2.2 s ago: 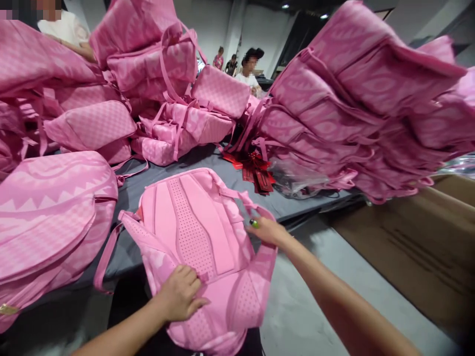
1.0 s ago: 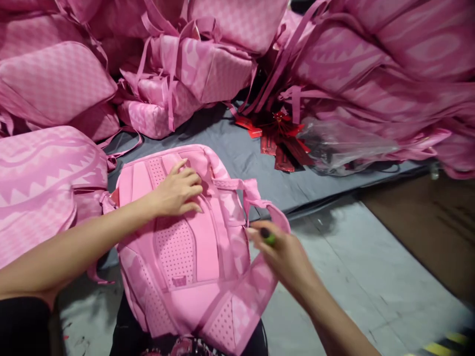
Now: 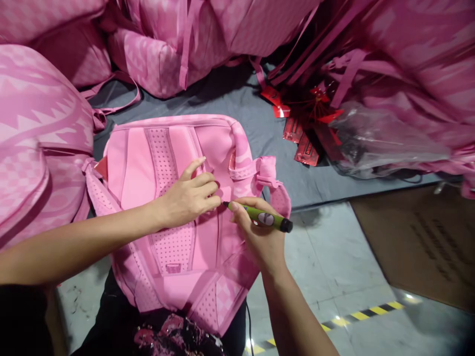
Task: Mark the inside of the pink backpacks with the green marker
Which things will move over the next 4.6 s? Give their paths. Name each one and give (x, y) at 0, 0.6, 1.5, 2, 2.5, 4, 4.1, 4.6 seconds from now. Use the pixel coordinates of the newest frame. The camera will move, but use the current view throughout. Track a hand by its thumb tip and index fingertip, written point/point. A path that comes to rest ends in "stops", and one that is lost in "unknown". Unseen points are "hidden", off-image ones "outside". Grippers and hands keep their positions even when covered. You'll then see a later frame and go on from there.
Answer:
pink backpack with padded mesh back: (180, 218) (182, 214) (177, 212) (186, 212) (172, 290) (180, 263) (179, 258) (176, 249)
green marker: (258, 216) (264, 212) (259, 213) (263, 228) (272, 253) (216, 236) (219, 224) (208, 213)
left hand: (217, 198)/(211, 199) (214, 193)/(210, 200) (215, 192)/(212, 198) (214, 192)/(219, 177) (223, 267)/(192, 234) (180, 193)/(195, 154) (179, 191)/(192, 151) (179, 185)/(192, 152)

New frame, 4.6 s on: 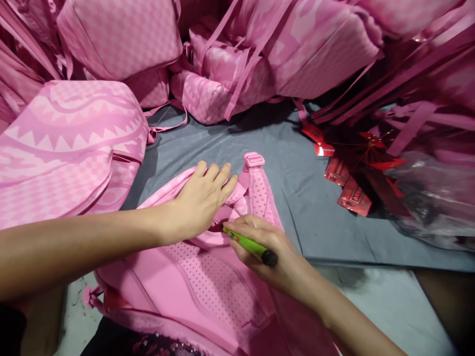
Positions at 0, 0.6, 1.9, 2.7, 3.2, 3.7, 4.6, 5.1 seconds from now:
pink backpack with padded mesh back: (204, 272) (202, 265) (201, 266) (222, 314) (222, 297) (224, 307) (227, 291) (224, 279)
green marker: (249, 244) (239, 241) (234, 237) (224, 327) (221, 277) (212, 316) (238, 322) (223, 309)
left hand: (215, 207)/(234, 178) (214, 205)/(233, 177) (212, 204)/(232, 178) (177, 233)/(213, 186) (186, 216)/(214, 178) (187, 226)/(208, 180) (177, 228)/(214, 180) (174, 217)/(214, 179)
right hand: (231, 239)/(218, 231) (221, 236)/(215, 230) (221, 232)/(230, 248) (208, 310)/(201, 304) (208, 269)/(200, 259) (198, 307)/(187, 284) (219, 295)/(224, 284) (215, 303)/(215, 290)

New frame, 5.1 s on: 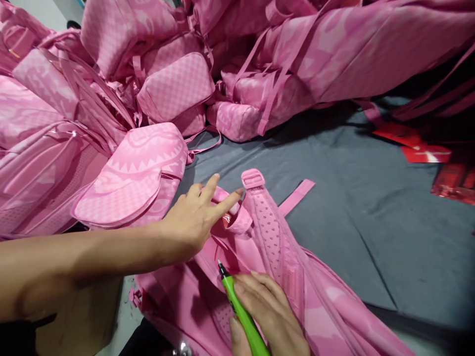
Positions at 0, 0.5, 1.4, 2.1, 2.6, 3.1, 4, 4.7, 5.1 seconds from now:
pink backpack with padded mesh back: (249, 292) (225, 281) (230, 293) (241, 309) (241, 294) (247, 289) (244, 285) (243, 281) (240, 278)
green marker: (243, 316) (239, 280) (234, 244) (239, 253) (245, 265) (236, 256) (229, 249) (227, 240) (221, 234)
left hand: (203, 223)/(239, 192) (204, 222)/(241, 191) (215, 209)/(237, 193) (211, 219)/(228, 184) (202, 214)/(227, 187) (206, 209)/(229, 184) (203, 211)/(217, 175) stops

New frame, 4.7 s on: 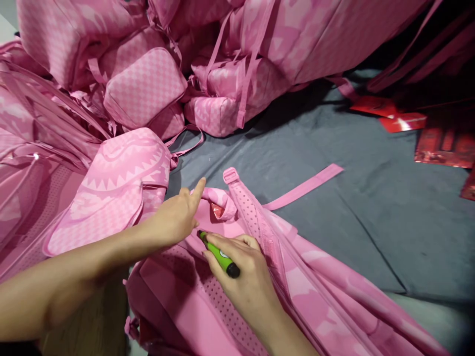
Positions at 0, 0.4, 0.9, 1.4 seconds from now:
pink backpack with padded mesh back: (245, 295) (241, 293) (238, 291) (224, 283)
green marker: (219, 254) (212, 248) (210, 247) (204, 246)
left hand: (192, 219)/(201, 180) (191, 218)/(201, 181) (191, 217)/(201, 181) (189, 209)/(195, 182)
right hand: (206, 248)/(199, 235) (203, 248)/(198, 234) (201, 248)/(196, 233) (193, 245)/(189, 232)

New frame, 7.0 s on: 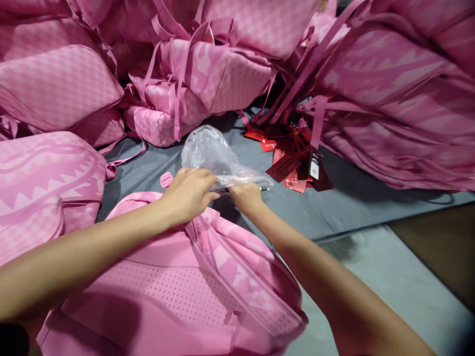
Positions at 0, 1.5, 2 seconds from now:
pink backpack with padded mesh back: (174, 287) (174, 318) (166, 316)
green marker: (256, 188) (230, 240) (185, 243)
clear plastic bag: (217, 161) (210, 168) (210, 168)
small black card: hidden (190, 225) (145, 251)
left hand: (217, 191)/(218, 184) (143, 247)/(146, 231) (110, 274)/(116, 267)
right hand: (230, 187)/(223, 181) (204, 233)/(200, 230) (163, 246)/(159, 250)

